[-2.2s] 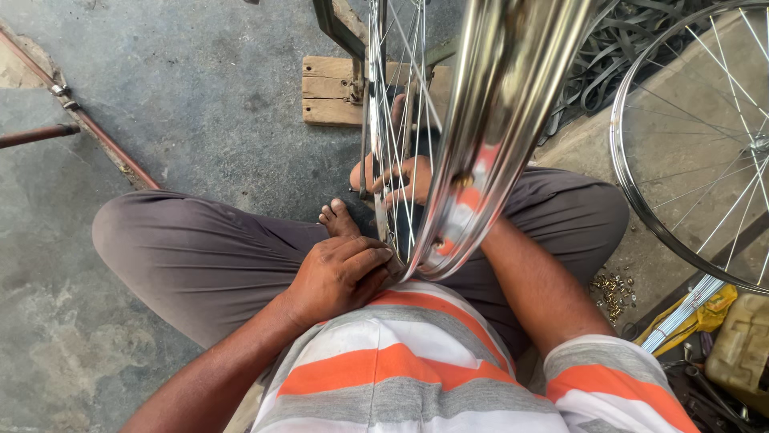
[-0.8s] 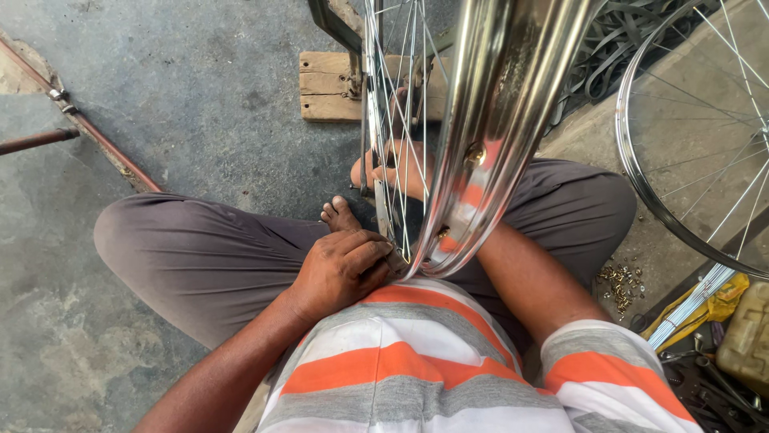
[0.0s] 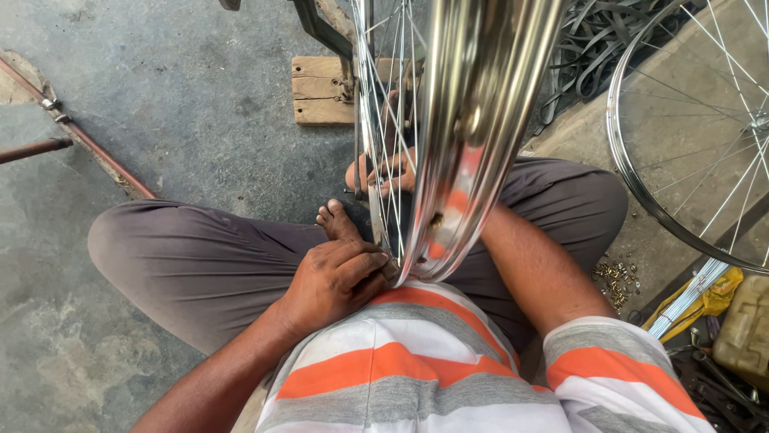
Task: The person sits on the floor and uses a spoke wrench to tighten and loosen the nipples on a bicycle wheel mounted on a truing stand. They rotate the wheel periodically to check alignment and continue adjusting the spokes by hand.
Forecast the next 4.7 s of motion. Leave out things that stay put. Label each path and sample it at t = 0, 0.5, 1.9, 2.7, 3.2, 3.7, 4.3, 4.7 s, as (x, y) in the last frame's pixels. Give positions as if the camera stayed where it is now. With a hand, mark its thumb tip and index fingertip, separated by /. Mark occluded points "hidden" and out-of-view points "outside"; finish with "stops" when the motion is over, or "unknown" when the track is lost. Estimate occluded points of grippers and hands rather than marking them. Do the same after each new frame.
chrome spoked bicycle wheel: (440, 132) (444, 131) (471, 96) (477, 100) (476, 99) (480, 99) (484, 128) (436, 143)
small round metal spoke wrench: (382, 176) (374, 165) (384, 184) (385, 185) (390, 183) (391, 183) (375, 182) (373, 196)
left hand: (387, 280)/(382, 258) (383, 269)/(379, 249) (396, 261)/(388, 251) (397, 261)/(391, 249) (398, 259)/(392, 246) (397, 261)/(391, 249) (376, 182)/(377, 169) (371, 197)/(385, 191)
right hand: (407, 152)/(415, 145) (365, 177)/(377, 164) (387, 192)/(385, 171) (386, 188)/(385, 180) (392, 182)/(389, 170) (396, 189)/(391, 176) (401, 184)/(391, 159) (405, 269)/(402, 249)

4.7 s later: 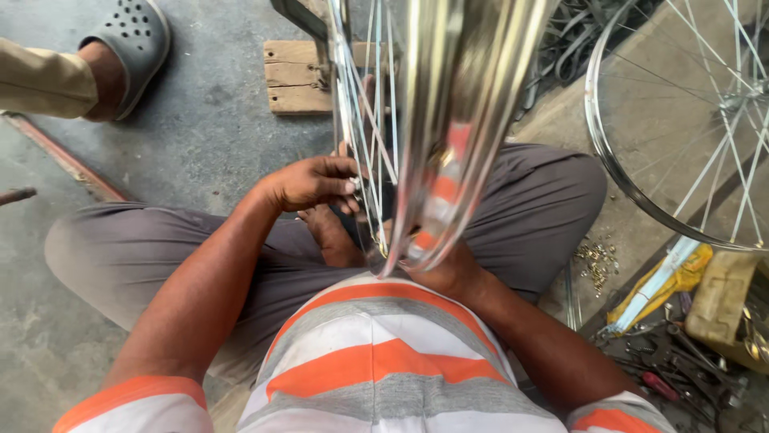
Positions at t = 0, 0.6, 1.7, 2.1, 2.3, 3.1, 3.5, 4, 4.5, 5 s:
chrome spoked bicycle wheel: (421, 130) (424, 133) (469, 125) (471, 135) (445, 129) (423, 125) (451, 124) (460, 127) (461, 125) (442, 126)
small round metal spoke wrench: (357, 186) (352, 168) (356, 177) (361, 188) (361, 202) (354, 181) (353, 184) (354, 171) stops
left hand: (354, 187)/(368, 180) (359, 174)/(353, 151) (360, 184)/(358, 163) (359, 190)/(368, 176) (361, 197)/(373, 195) (365, 190)/(354, 178) (359, 190)/(345, 171) (356, 177)/(349, 152) (359, 168)/(366, 161) (362, 177)/(356, 159)
right hand: (392, 259)/(389, 239) (389, 252)/(385, 230) (387, 271)/(384, 236) (389, 269)/(386, 243) (394, 275)/(392, 249) (391, 256)/(393, 239) (393, 264)/(388, 248) (400, 263)/(397, 246) (397, 260)/(396, 243) (392, 259)/(394, 242)

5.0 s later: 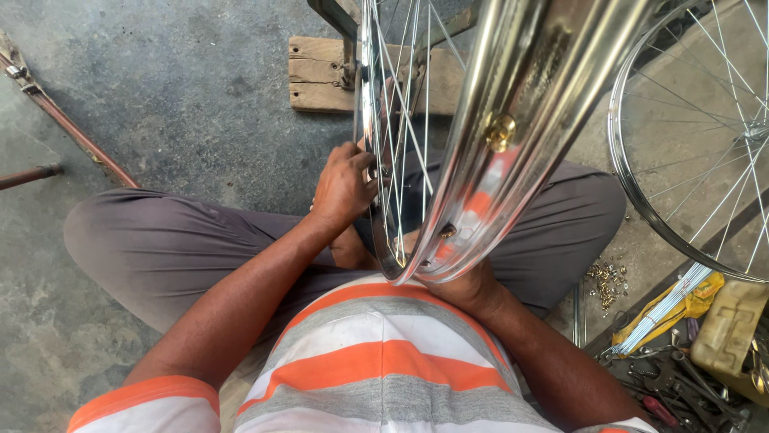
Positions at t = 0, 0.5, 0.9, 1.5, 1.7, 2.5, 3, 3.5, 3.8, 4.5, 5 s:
chrome spoked bicycle wheel: (466, 135) (465, 133) (459, 132) (459, 129) (459, 129) (448, 129) (449, 129) (450, 130) (443, 131) (462, 129) (463, 128)
small round metal spoke wrench: (369, 174) (375, 166) (372, 162) (372, 156) (372, 158) (373, 156) (373, 155) (376, 167) (370, 157) (371, 170) (374, 171)
left hand: (378, 178)/(374, 160) (383, 171)/(379, 145) (375, 166)/(380, 158) (374, 165)/(380, 151) (372, 168)/(375, 160) (382, 163)/(391, 156) (380, 166)/(372, 155) (380, 174)/(373, 157) (375, 167)/(382, 149) (368, 165)/(370, 152) (378, 179)/(372, 165)
right hand: (405, 264)/(408, 246) (404, 259)/(408, 244) (408, 254)/(411, 241) (406, 258)/(411, 243) (404, 257)/(409, 243) (404, 257)/(412, 247) (406, 256)/(412, 244) (407, 253)/(412, 244) (404, 254)/(411, 244) (401, 241)/(392, 216) (398, 236)/(391, 213)

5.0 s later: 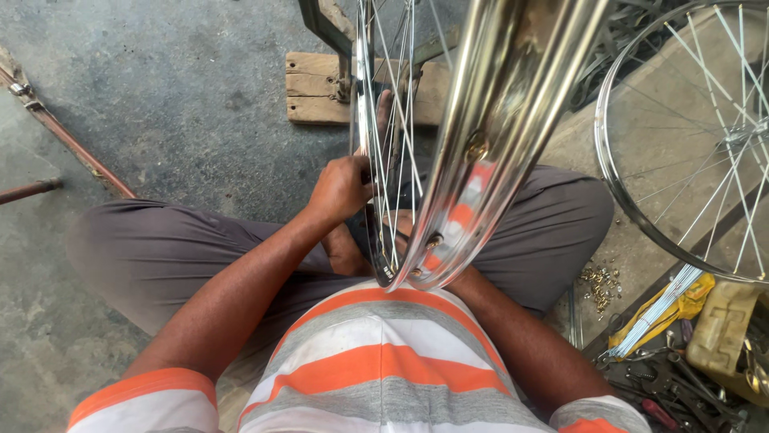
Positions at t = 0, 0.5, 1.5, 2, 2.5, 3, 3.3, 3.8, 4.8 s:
chrome spoked bicycle wheel: (454, 138) outside (414, 131) (441, 134) (423, 135) (456, 135) (445, 142) (446, 138) (437, 136)
small round metal spoke wrench: (369, 182) (370, 172) (360, 179) (371, 202) (364, 179) (346, 166) (364, 172) (366, 172) (364, 157)
left hand: (373, 189)/(367, 175) (382, 184)/(394, 171) (362, 183)/(362, 173) (367, 202)/(379, 193) (368, 185)/(364, 171) (354, 166)/(345, 151) (367, 177)/(366, 161) (367, 174)/(366, 163) (367, 163)/(375, 152)
right hand: (394, 244)/(386, 222) (393, 228)/(391, 209) (388, 250)/(395, 235) (395, 269)/(404, 253) (395, 244)/(402, 225) (401, 249)/(404, 236) (399, 255)/(405, 242) stops

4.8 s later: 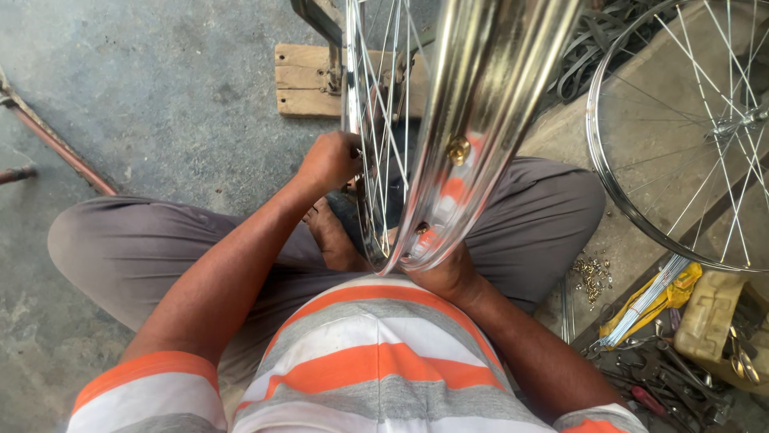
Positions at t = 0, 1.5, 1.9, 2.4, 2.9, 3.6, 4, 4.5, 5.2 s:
chrome spoked bicycle wheel: (433, 130) (436, 133) (440, 131) (454, 135) (451, 138) (458, 141) (466, 141) (457, 136) (457, 140)
small round metal spoke wrench: (358, 153) hidden (343, 123) (329, 141) (335, 154) (358, 176) (365, 176) (361, 162) (362, 177)
left hand: (362, 159)/(369, 147) (365, 154)/(368, 149) (340, 122)/(345, 108) (327, 140)/(331, 129) (333, 154)/(337, 139) (361, 182)/(362, 171) (364, 186)/(375, 163) (367, 174)/(379, 166) (371, 183)/(360, 166)
right hand: (393, 251)/(398, 239) (389, 253)/(390, 236) (389, 264)/(394, 242) (389, 266)/(390, 243) (393, 284)/(401, 256) (390, 264)/(390, 239) (389, 263)/(382, 240) (383, 261)/(388, 255) (385, 260)/(387, 249)

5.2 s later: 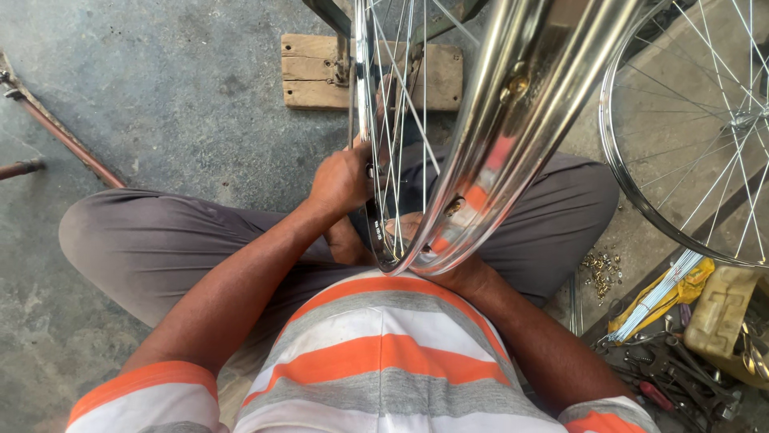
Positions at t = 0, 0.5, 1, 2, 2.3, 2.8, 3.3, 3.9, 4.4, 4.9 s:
chrome spoked bicycle wheel: (466, 132) (459, 129) (452, 125) (461, 123) (456, 125) (460, 123) (455, 126) stops
small round metal spoke wrench: (369, 170) (369, 171) (369, 172) (367, 173) (363, 159) (364, 162) (368, 170) (365, 163) (366, 152) (366, 171)
left hand: (377, 176)/(367, 159) (374, 179)/(372, 155) (368, 173)/(382, 166) (365, 175)/(371, 162) (363, 166)/(366, 154) (367, 167)/(366, 156) (372, 176)/(371, 164) (367, 172)/(367, 137) (375, 152)/(361, 145) (369, 176)/(382, 161)

